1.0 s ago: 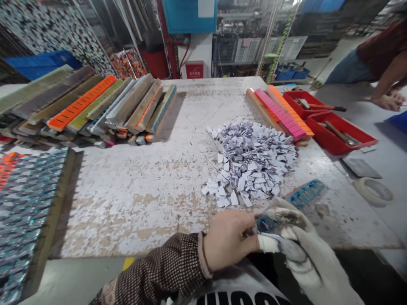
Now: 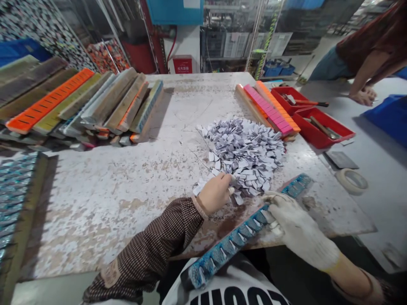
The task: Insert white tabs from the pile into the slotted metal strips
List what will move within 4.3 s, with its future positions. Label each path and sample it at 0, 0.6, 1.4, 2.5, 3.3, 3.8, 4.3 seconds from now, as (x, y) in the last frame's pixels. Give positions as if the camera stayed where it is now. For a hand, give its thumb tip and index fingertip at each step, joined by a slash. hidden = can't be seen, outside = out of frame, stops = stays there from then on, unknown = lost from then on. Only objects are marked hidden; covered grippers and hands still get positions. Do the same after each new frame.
blue slotted strip: (252, 226) (254, 228) (257, 224) (256, 225) (244, 231) (246, 227) (250, 223)
small white tab: hidden hidden hidden hidden (232, 209) (255, 225) (270, 239)
left hand: (228, 188)/(232, 185) (238, 215)/(241, 214) (240, 227)/(247, 225) (238, 226)/(245, 225) (236, 213)/(227, 210) (255, 231)/(236, 244) (276, 247)/(247, 253)
right hand: (268, 211)/(264, 209) (274, 216)/(261, 209) (270, 212)/(262, 212) (267, 208)/(264, 214) (262, 215)/(257, 215) (265, 223)/(257, 217) (283, 244)/(275, 225)

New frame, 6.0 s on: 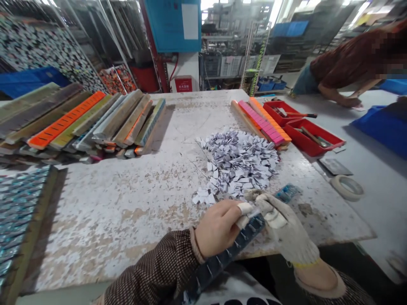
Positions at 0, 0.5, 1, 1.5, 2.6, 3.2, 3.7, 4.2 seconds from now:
blue slotted strip: (243, 238) (241, 234) (244, 230) (241, 238) (241, 238) (243, 234) (245, 230) (239, 238)
left hand: (248, 224)/(251, 211) (272, 251)/(246, 257) (276, 259)/(252, 266) (239, 206)/(239, 206) (247, 222)/(249, 229) (275, 248)/(247, 254) (273, 253)/(248, 261) (214, 199)/(210, 195)
right hand: (259, 205)/(252, 200) (272, 234)/(265, 230) (274, 245)/(260, 228) (269, 211)/(266, 211) (270, 213)/(262, 208) unknown

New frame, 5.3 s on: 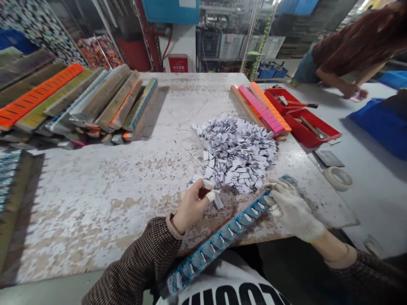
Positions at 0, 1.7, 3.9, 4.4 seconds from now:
blue slotted strip: (233, 229) hidden hidden (256, 207)
left hand: (216, 193)/(212, 190) (281, 264)/(246, 261) (306, 267)/(260, 254) (273, 224)/(260, 227)

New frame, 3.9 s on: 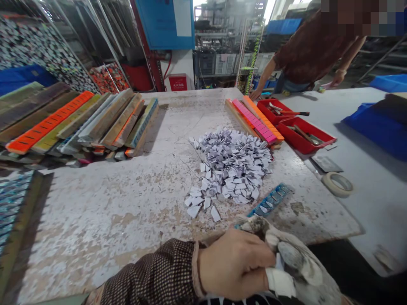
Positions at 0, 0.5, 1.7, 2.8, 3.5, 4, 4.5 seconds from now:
blue slotted strip: hidden (249, 219) (231, 239) (231, 237) (244, 219) (229, 233) (227, 235)
small white tab: hidden hidden hidden (248, 201) (260, 222) hidden hidden
left hand: (291, 279)/(250, 267) (267, 236)/(255, 240) (230, 193)/(231, 192) (244, 213)/(240, 202) (264, 227)/(238, 234) (241, 194)/(238, 190) (227, 182)/(230, 180)

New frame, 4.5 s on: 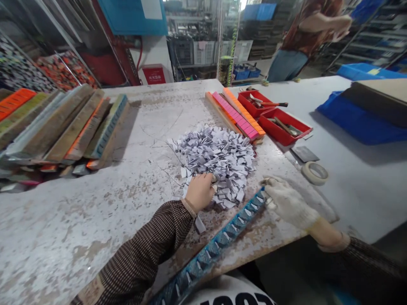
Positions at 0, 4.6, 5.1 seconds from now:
blue slotted strip: (215, 246) outside outside
blue slotted strip with yellowish side: (109, 125) (100, 126) (126, 135)
left hand: (212, 188)/(214, 185) (116, 150)/(107, 146) (136, 153)/(133, 153)

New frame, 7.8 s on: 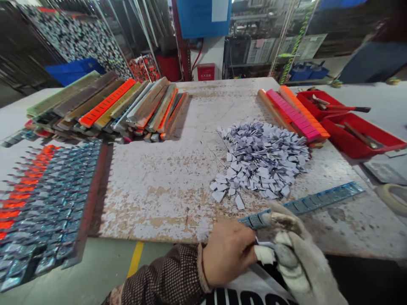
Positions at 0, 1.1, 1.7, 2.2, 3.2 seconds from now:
blue slotted strip with yellowish side: (299, 206) (309, 199) (302, 198) (307, 198) (307, 195)
small white tab: hidden hidden hidden (260, 204) (281, 241)
left hand: (271, 250)/(244, 255) (254, 246)/(249, 234) (246, 222)/(239, 213) (250, 213)/(253, 208) (288, 249)/(262, 254)
right hand: (279, 245)/(268, 238) (261, 231)/(256, 228) (271, 228)/(270, 230) (269, 211)/(269, 205) (292, 250)/(288, 236)

